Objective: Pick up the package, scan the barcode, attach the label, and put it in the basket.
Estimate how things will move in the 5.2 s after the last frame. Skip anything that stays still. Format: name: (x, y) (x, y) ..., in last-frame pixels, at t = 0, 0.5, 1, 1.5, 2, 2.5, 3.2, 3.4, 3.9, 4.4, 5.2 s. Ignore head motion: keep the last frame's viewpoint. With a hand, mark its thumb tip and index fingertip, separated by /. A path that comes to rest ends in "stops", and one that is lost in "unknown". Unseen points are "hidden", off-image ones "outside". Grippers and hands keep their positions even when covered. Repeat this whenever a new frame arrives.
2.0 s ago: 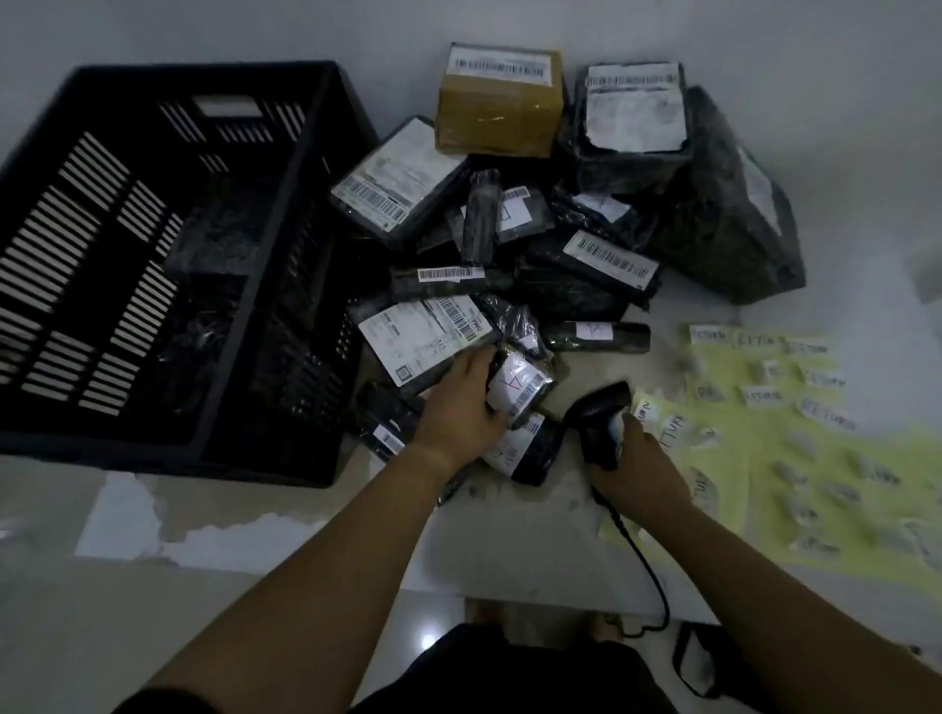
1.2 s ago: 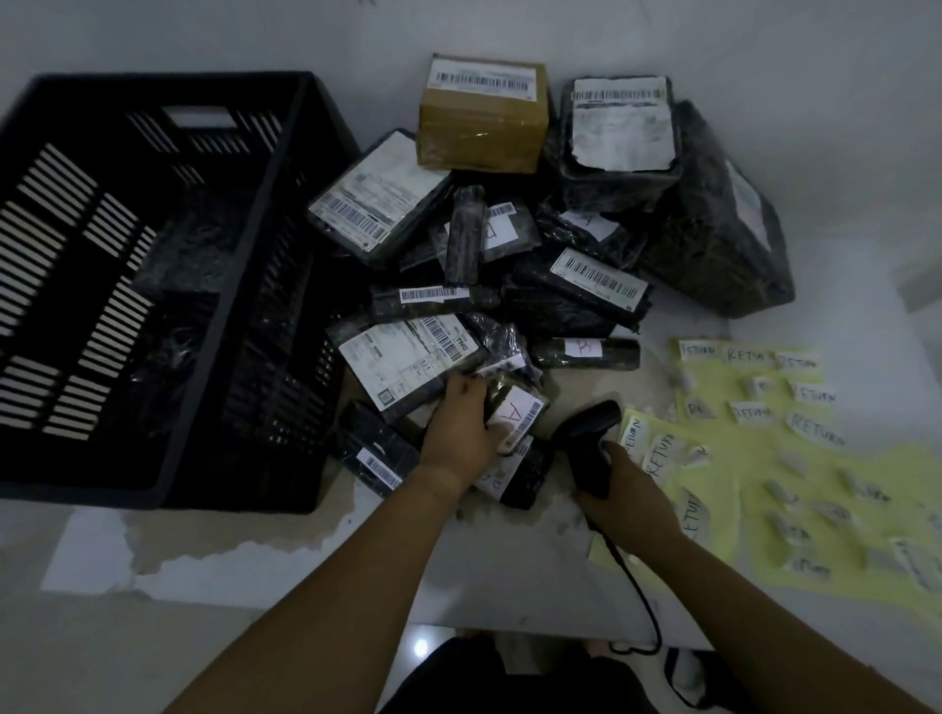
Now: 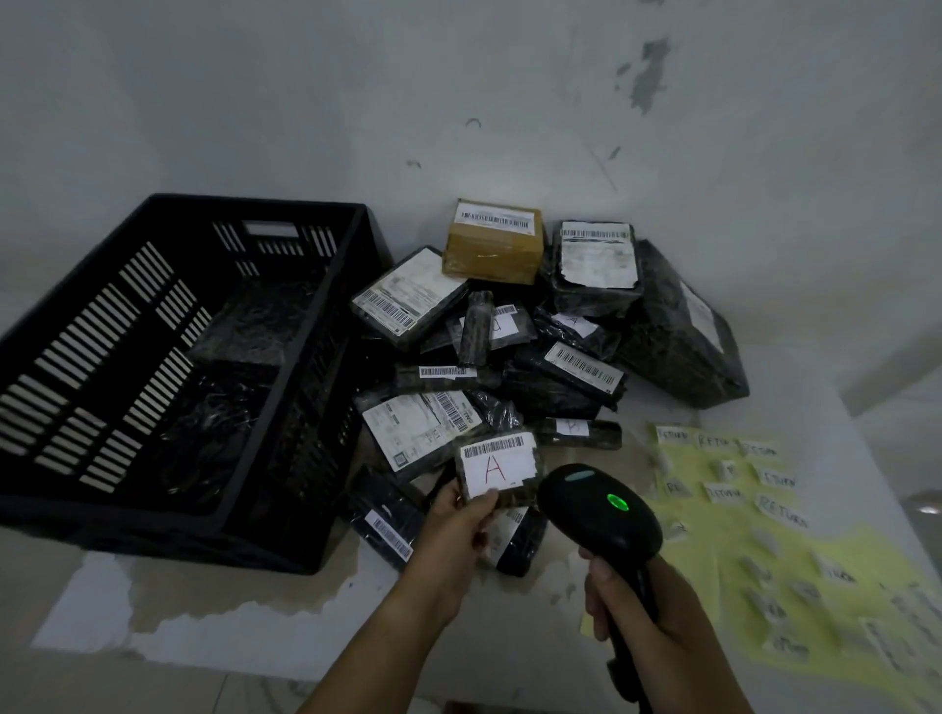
small package marked with a red A: (497, 467) (498, 449) (500, 450) (490, 449) (487, 481) (527, 497) (582, 509) (582, 506) (574, 497) (617, 477) (616, 485)
black handheld barcode scanner: (608, 537) (580, 523) (583, 521) (598, 488) (561, 483) (572, 492) (575, 558) stops
white RETURN label: (644, 524) (644, 524) (644, 524) (644, 524) (644, 524) (644, 524) (642, 529) (638, 530) (682, 486) (626, 486) (623, 491)
left hand: (493, 495)/(492, 472) (500, 485)/(490, 458) (500, 479)/(486, 451) (489, 477)/(474, 447) (476, 513)/(469, 478) (518, 524)/(505, 487) (579, 538)/(557, 507) (579, 538)/(562, 506) (571, 527)/(559, 503) (595, 480)/(590, 470) (591, 476)/(594, 483)
right hand: (597, 564)/(577, 556) (570, 549)/(560, 561) (569, 543)/(566, 566) (575, 506)/(583, 491) (539, 522)/(568, 493) (568, 529)/(587, 502) (662, 526)/(663, 513) (663, 515)/(663, 520) (712, 480)/(702, 487) (663, 483)/(663, 497) (657, 490)/(659, 505)

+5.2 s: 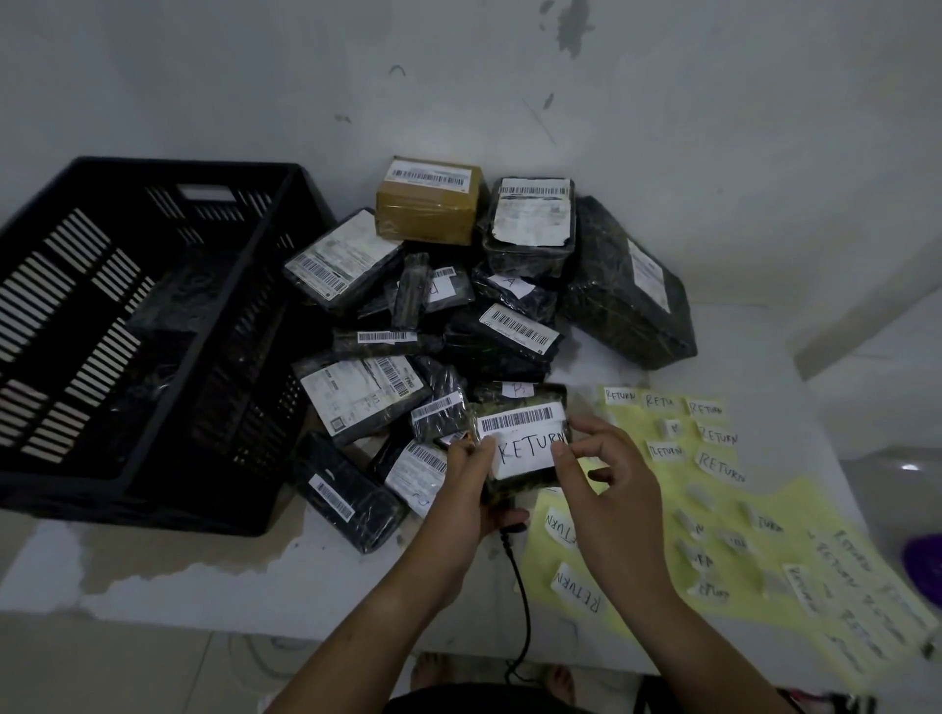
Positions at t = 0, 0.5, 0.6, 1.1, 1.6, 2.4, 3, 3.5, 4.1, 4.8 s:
small package marked with a red A: (521, 442) (523, 444) (522, 445) (528, 448) (523, 448) (533, 445) (532, 436) (281, 382) (109, 359) (128, 385)
white RETURN label: (530, 448) (532, 449) (531, 449) (529, 455) (525, 452) (536, 449) (533, 440) (278, 383) (100, 361) (124, 389)
left hand: (493, 433)/(507, 440) (508, 437)/(507, 436) (499, 437)/(504, 439) (499, 438)/(511, 439) (491, 430)/(509, 437) (473, 416)/(520, 417) (471, 425)/(506, 411) (29, 404)/(46, 386) outside outside
right hand: (559, 445)/(559, 460) (559, 450)/(559, 463) (556, 451)/(559, 466) (547, 433)/(575, 400) (558, 419)/(536, 415) (584, 422)/(558, 393) (571, 412)/(560, 376) (318, 369)/(303, 349) (128, 344)/(122, 319) (134, 382)/(146, 363)

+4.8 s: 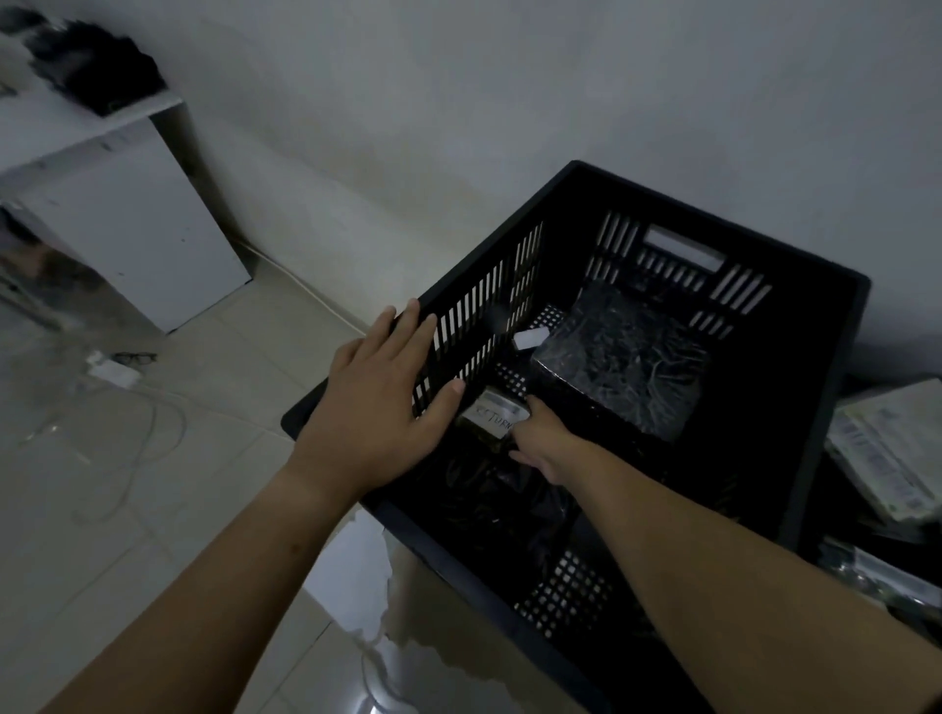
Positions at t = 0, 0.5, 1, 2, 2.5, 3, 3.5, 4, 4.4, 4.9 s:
small package marked with a red A: (493, 415) (507, 430) stops
long black box package with a barcode strip: outside outside outside outside (675, 697) outside outside outside outside outside
white RETURN label: (490, 420) (507, 432) stops
left hand: (459, 379)/(434, 308) (560, 426)/(536, 361) (886, 691)/(833, 581) outside outside outside outside outside outside outside
right hand: (507, 421)/(512, 395) (647, 508)/(618, 430) outside outside outside outside outside unknown

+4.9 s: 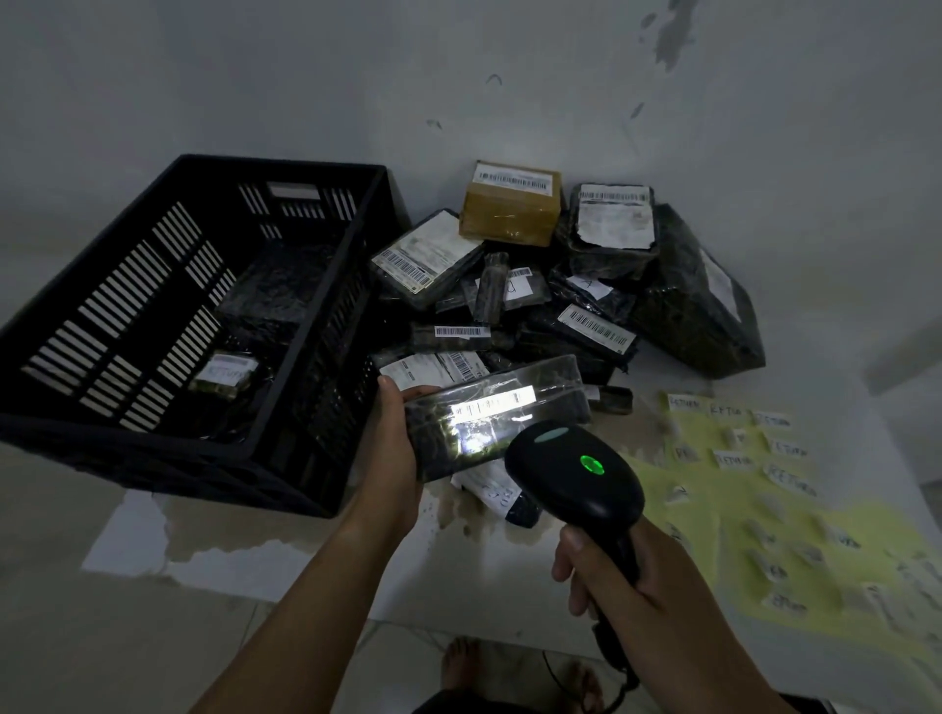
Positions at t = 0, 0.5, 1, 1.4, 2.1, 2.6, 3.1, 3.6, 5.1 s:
black handheld barcode scanner: (584, 501) (593, 492) (618, 445) (586, 447) (566, 497) stops
long black box package with a barcode strip: (496, 417) (495, 409) (482, 395) (486, 379) (560, 424) (562, 416) (565, 416) (566, 417) (648, 418)
white RETURN label: hidden hidden hidden hidden (620, 477) (616, 479) (621, 491) (613, 484) (706, 430)
yellow label backing sheet: (676, 520) (676, 520) (676, 520) (676, 520) (676, 520) (676, 520) (676, 520) (660, 557) (676, 559)
left hand: (386, 373)/(445, 394) (388, 367)/(444, 388) (379, 362)/(441, 378) (433, 397)/(449, 388) (489, 420)/(501, 418) (494, 414)/(505, 411) (495, 415)/(505, 412) (495, 413)/(506, 413) (565, 395)/(568, 370)
right hand: (576, 533)/(555, 535) (574, 504)/(570, 541) (590, 475)/(597, 458) (565, 484)/(588, 455) (622, 490)/(629, 467) (639, 464)/(612, 445) (644, 476)/(635, 470) (635, 474)/(627, 450) (727, 430)/(742, 441)

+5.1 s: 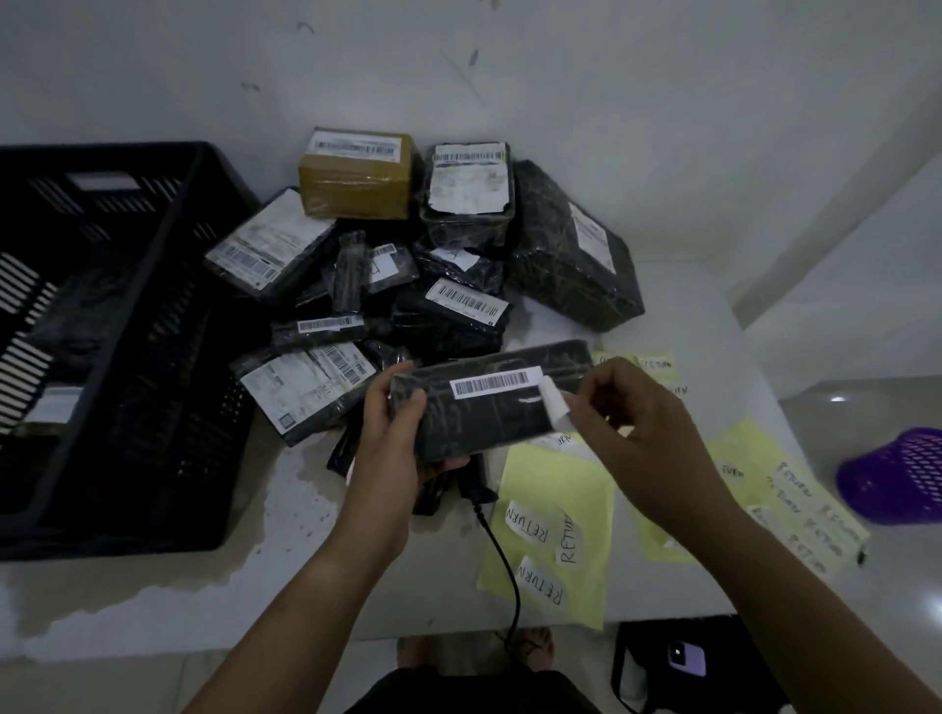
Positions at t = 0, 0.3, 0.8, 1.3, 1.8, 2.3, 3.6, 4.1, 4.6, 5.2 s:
long black box package with a barcode strip: (495, 399) (492, 397) (493, 391) (498, 382) (498, 381) (479, 374) (4, 424) (16, 442) (27, 460) (28, 459)
white RETURN label: (553, 402) (498, 422) (503, 412) (506, 406) (492, 409) (471, 396) outside outside (9, 474) (33, 473)
left hand: (414, 386)/(416, 358) (443, 388)/(421, 357) (472, 409)/(423, 361) (465, 397)/(429, 355) (474, 407)/(404, 336) (436, 384)/(389, 319) outside outside outside outside
right hand: (567, 401)/(580, 410) (517, 410)/(536, 413) (515, 406)/(530, 404) (513, 398)/(606, 303) (514, 398)/(592, 302) (508, 381)/(563, 302) (63, 401)/(54, 399) unknown

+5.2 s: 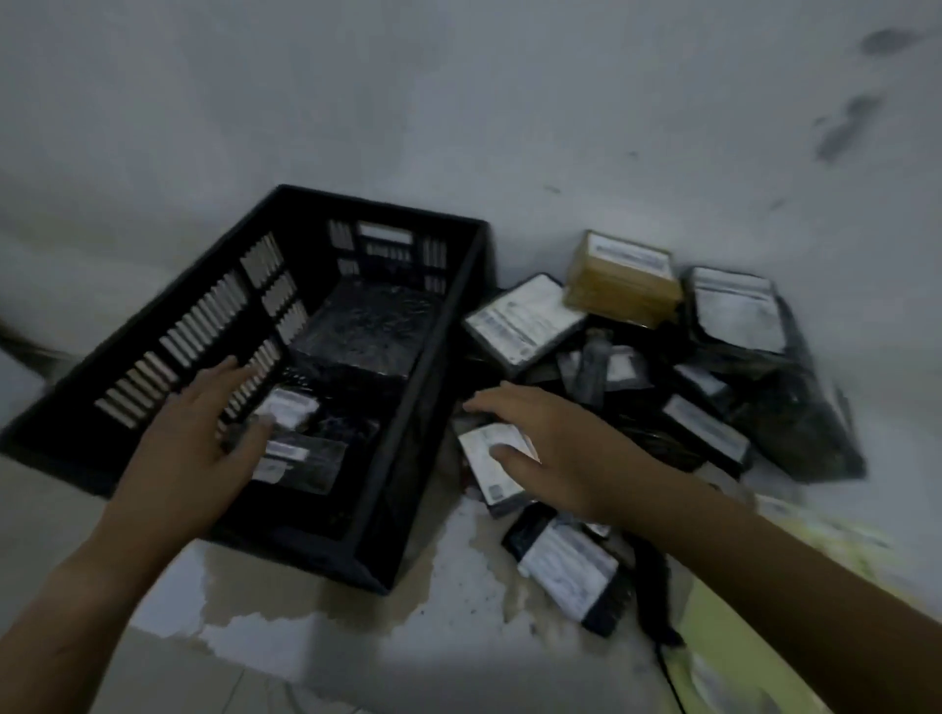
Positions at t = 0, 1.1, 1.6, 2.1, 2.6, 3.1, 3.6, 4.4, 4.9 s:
black handheld barcode scanner: (652, 581) (652, 581) (652, 581) (655, 550) (756, 600) (878, 643) (883, 683) (924, 696) (873, 650)
flat black plastic-wrapped package with a barcode: hidden (639, 493) (639, 493) (637, 498) (704, 458) (712, 500) (709, 510) (716, 507) (705, 498)
left hand: (278, 408)/(255, 373) (635, 597)/(635, 559) (581, 527)/(587, 467) (579, 502)/(615, 452) (626, 442)/(612, 438) (628, 517)/(638, 488) (630, 528)/(637, 499) (635, 524)/(646, 504) (627, 522)/(634, 494)
right hand: (491, 443)/(463, 397) (793, 616)/(789, 594) (689, 621)/(685, 587) (648, 597)/(666, 563) (748, 644)/(742, 598) (899, 692)/(832, 680) outside/(840, 702) outside (901, 696)/(809, 666)

